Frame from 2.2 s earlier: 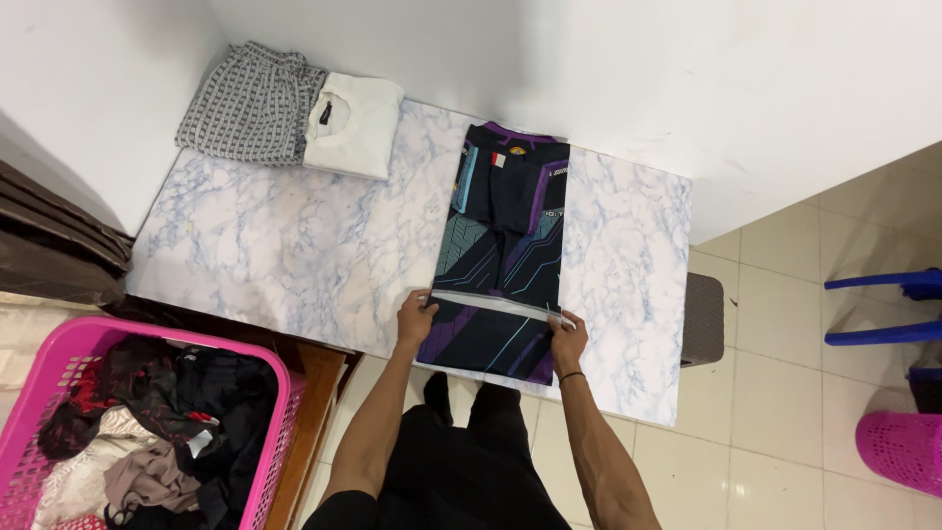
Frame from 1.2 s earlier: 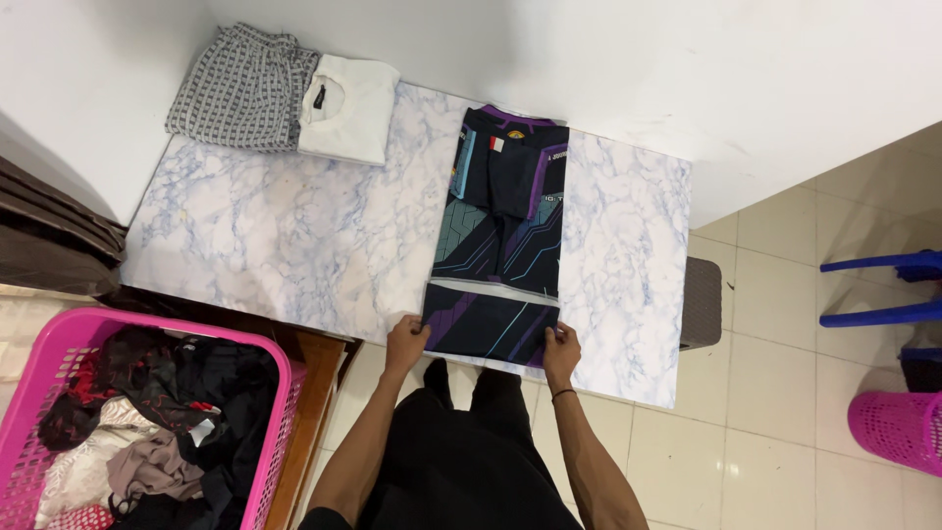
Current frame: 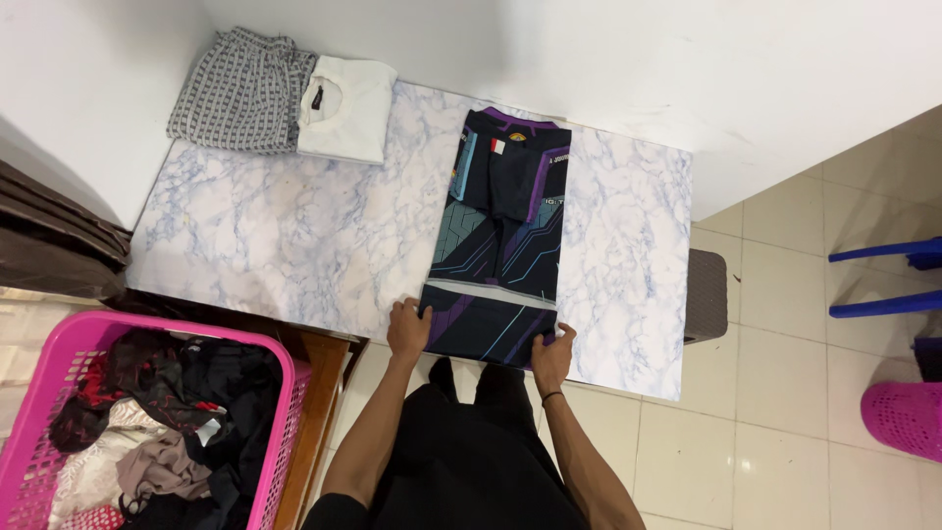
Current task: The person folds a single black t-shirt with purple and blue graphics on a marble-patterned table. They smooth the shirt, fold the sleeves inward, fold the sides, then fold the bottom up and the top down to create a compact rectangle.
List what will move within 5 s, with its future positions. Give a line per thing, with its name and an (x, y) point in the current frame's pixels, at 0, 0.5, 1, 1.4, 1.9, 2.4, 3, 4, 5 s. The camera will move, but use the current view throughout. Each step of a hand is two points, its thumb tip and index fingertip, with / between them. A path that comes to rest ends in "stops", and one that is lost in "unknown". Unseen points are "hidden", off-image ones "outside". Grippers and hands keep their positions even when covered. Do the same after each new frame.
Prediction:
left hand: (429, 308)/(417, 305) (431, 292)/(421, 285) (432, 287)/(421, 270) (429, 270)/(425, 269) (431, 275)/(418, 264) (464, 335)/(459, 300) (475, 334)/(467, 296) (427, 312)/(416, 292) (422, 321)/(420, 323)
right hand: (539, 334)/(564, 323) (542, 306)/(560, 295) (542, 299)/(556, 288) (548, 288)/(555, 292) (545, 294)/(564, 289) (490, 335)/(511, 307) (490, 333)/(516, 305) (482, 336)/(494, 307) (480, 333)/(493, 304)

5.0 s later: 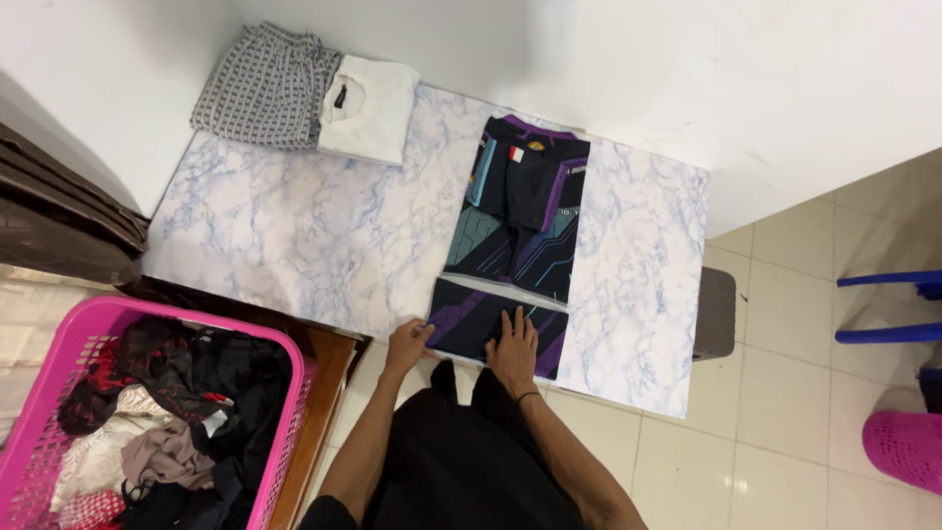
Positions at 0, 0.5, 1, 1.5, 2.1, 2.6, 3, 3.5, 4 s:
black t-shirt with purple and blue graphics: (515, 247) (513, 246) (513, 246) (517, 245) (517, 236) (518, 225) (517, 217) (519, 207) (518, 208)
left hand: (434, 327)/(432, 328) (453, 341)/(437, 318) (460, 367)/(474, 340) (472, 344)/(473, 335) (463, 340)/(472, 330) (466, 274)/(458, 267) (451, 256)/(448, 248) (457, 219)/(450, 216) (457, 229)/(451, 240)
right hand: (491, 342)/(505, 314) (502, 370)/(506, 338) (507, 372)/(511, 354) (516, 363)/(520, 348) (534, 349)/(529, 339) (555, 292)/(553, 302) (557, 284)/(553, 278) (562, 241)/(563, 240) (566, 245)/(565, 252)

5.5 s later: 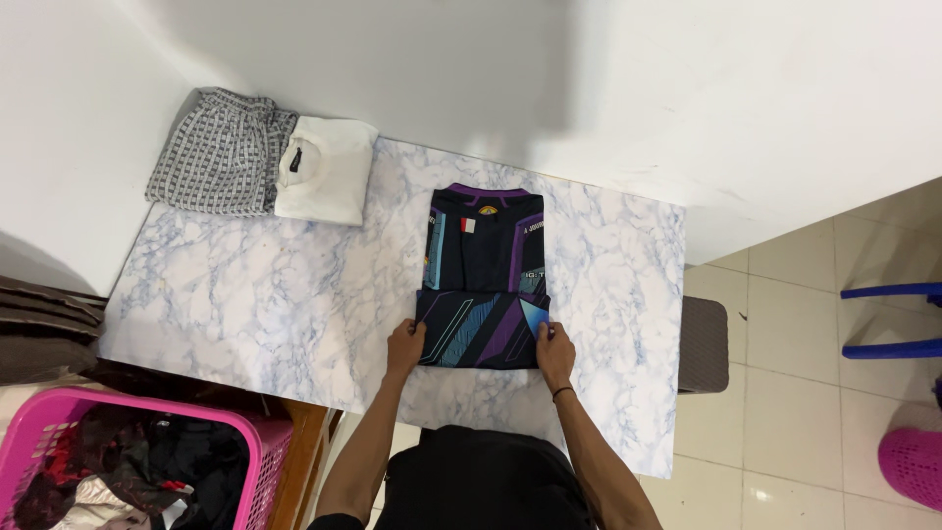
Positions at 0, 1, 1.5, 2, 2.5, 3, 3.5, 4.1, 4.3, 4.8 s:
left hand: (423, 319)/(420, 325) (418, 301)/(415, 303) (419, 303)/(414, 308) (420, 323)/(418, 328) (417, 323)/(416, 325) (417, 321)/(416, 326) (419, 324)/(417, 326) (445, 324)/(437, 302) (479, 346)/(480, 317) (468, 338)/(465, 308)
right hand: (541, 322)/(547, 323) (544, 303)/(549, 304) (541, 301)/(551, 304) (540, 318)/(550, 309) (545, 317)/(547, 313) (546, 317)/(548, 312) (548, 319)/(550, 316) (510, 331)/(518, 309) (487, 338)/(495, 309) (501, 334)/(517, 306)

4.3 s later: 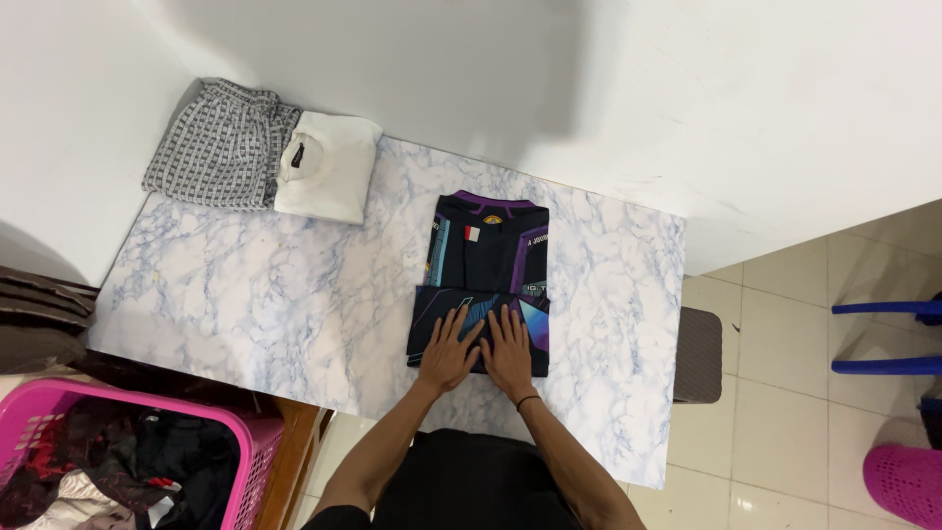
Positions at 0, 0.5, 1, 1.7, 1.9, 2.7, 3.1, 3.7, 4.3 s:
left hand: (475, 347)/(478, 318) (464, 339)/(463, 309) (450, 335)/(441, 307) (414, 345)/(412, 347) (414, 348)/(412, 349) (475, 364)/(472, 329) (463, 372)/(463, 332) (460, 345)/(457, 311) (472, 370)/(476, 348)
right hand: (483, 340)/(493, 312) (497, 337)/(515, 309) (518, 332)/(540, 316) (539, 346)/(545, 347) (540, 346)/(548, 347) (477, 349)/(487, 317) (495, 344)/(514, 316) (498, 343)/(516, 315) (493, 368)/(497, 353)

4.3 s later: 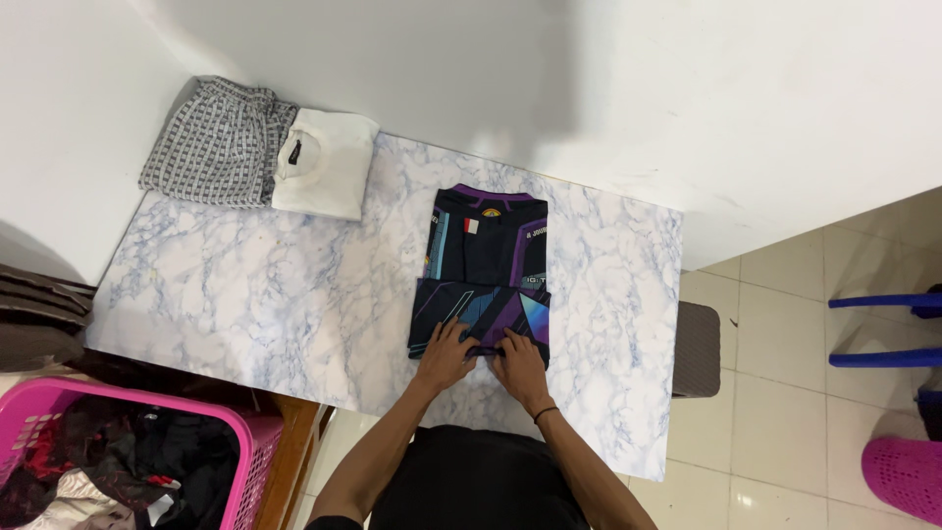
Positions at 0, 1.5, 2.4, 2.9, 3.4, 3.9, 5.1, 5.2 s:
black t-shirt with purple and blue graphics: (484, 275) (486, 292) (491, 280) (494, 263) (495, 256) (490, 253) (486, 245) (486, 245)
left hand: (475, 364)/(478, 342) (457, 359)/(469, 349) (440, 317)/(441, 299) (438, 263)/(435, 258) (445, 229)/(431, 228) (433, 231)/(429, 235) (481, 259)/(469, 233) (472, 257)/(457, 231)
right hand: (496, 362)/(499, 347) (511, 370)/(505, 354) (534, 337)/(537, 314) (557, 285)/(560, 281) (546, 240)/(556, 237) (546, 232)/(557, 231) (492, 255)/(506, 232) (503, 256)/(522, 233)

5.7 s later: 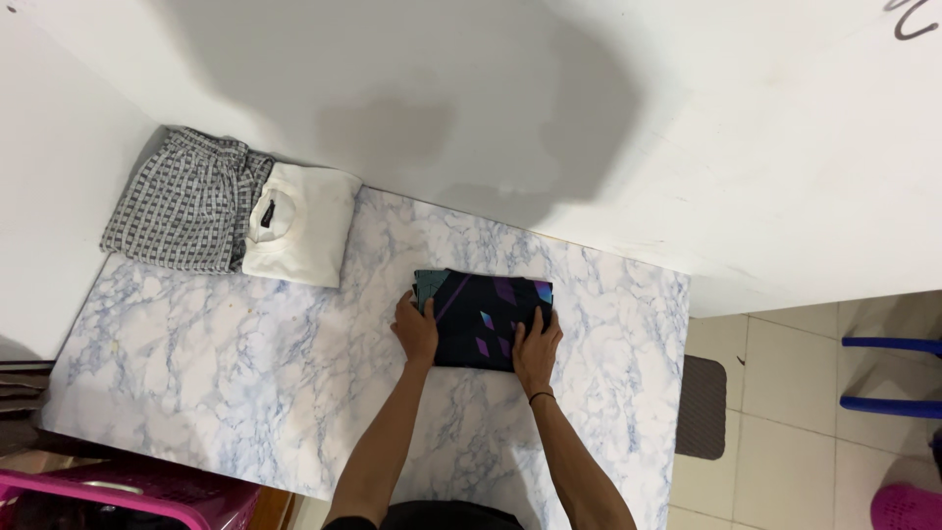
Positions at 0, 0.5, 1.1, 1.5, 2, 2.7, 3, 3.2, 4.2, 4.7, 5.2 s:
black t-shirt with purple and blue graphics: (481, 319) (481, 319) (481, 326) (488, 337) (500, 353) (503, 359) (506, 357) (496, 360) (476, 363) (475, 393) (480, 384)
left hand: (430, 301)/(412, 295) (417, 295)/(408, 291) (428, 324)/(415, 312) (438, 346)/(418, 337) (458, 378)/(444, 354) (448, 402)/(453, 370) (457, 385)/(465, 364) (446, 384)/(454, 361) (415, 351)/(460, 354) (428, 367)/(421, 364) (425, 354)/(417, 341)
right hand: (520, 326)/(537, 308) (540, 327)/(549, 307) (495, 343)/(513, 316) (507, 358)/(527, 334) (460, 384)/(473, 357) (454, 395)/(467, 356) (466, 385)/(470, 353) (466, 382)/(463, 355) (514, 381)/(505, 348) (526, 391)/(528, 385) (534, 384)/(550, 377)

